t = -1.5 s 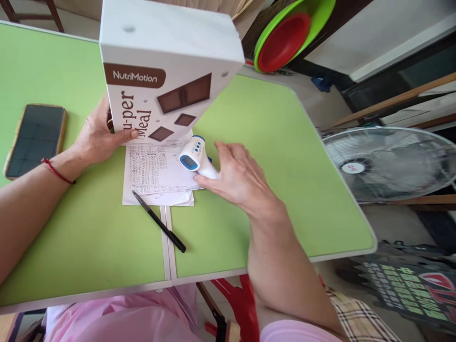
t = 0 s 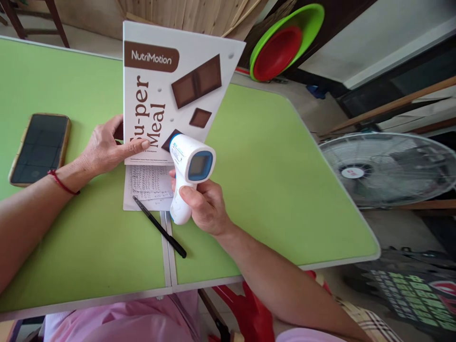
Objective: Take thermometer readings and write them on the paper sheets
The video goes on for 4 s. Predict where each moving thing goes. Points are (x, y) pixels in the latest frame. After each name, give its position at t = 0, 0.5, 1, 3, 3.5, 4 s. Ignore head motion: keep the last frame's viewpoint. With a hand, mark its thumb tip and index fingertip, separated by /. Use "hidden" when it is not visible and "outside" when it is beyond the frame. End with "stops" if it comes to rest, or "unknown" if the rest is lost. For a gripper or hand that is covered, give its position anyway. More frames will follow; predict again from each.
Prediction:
white NutriMotion Su-per Meal box: (173, 92) (174, 93) (166, 79) stops
white and blue infrared thermometer: (188, 171) (187, 171) (215, 161) (210, 166) stops
black pen: (160, 228) (160, 228) (160, 228) (189, 201) (177, 198) (179, 197)
left hand: (155, 146)/(143, 131) (152, 150)/(141, 134) (145, 137)/(131, 112) unknown
right hand: (177, 187)/(180, 195) (175, 190)/(176, 193) (208, 178)/(211, 166) (172, 191)/(178, 183) (159, 199)/(164, 186) (159, 201)/(166, 189)

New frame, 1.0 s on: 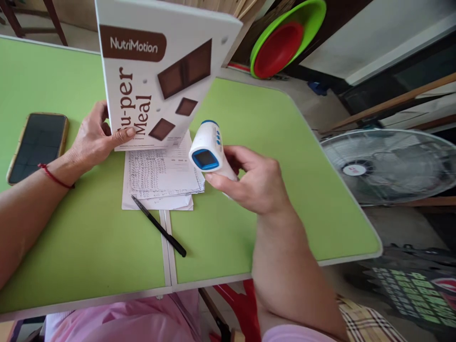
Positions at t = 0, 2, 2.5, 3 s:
black pen: (160, 227) (186, 198) (174, 195) (177, 194)
right hand: (205, 174)/(208, 163) (168, 188)/(174, 180) (155, 196)/(161, 184) (156, 198)/(163, 186)

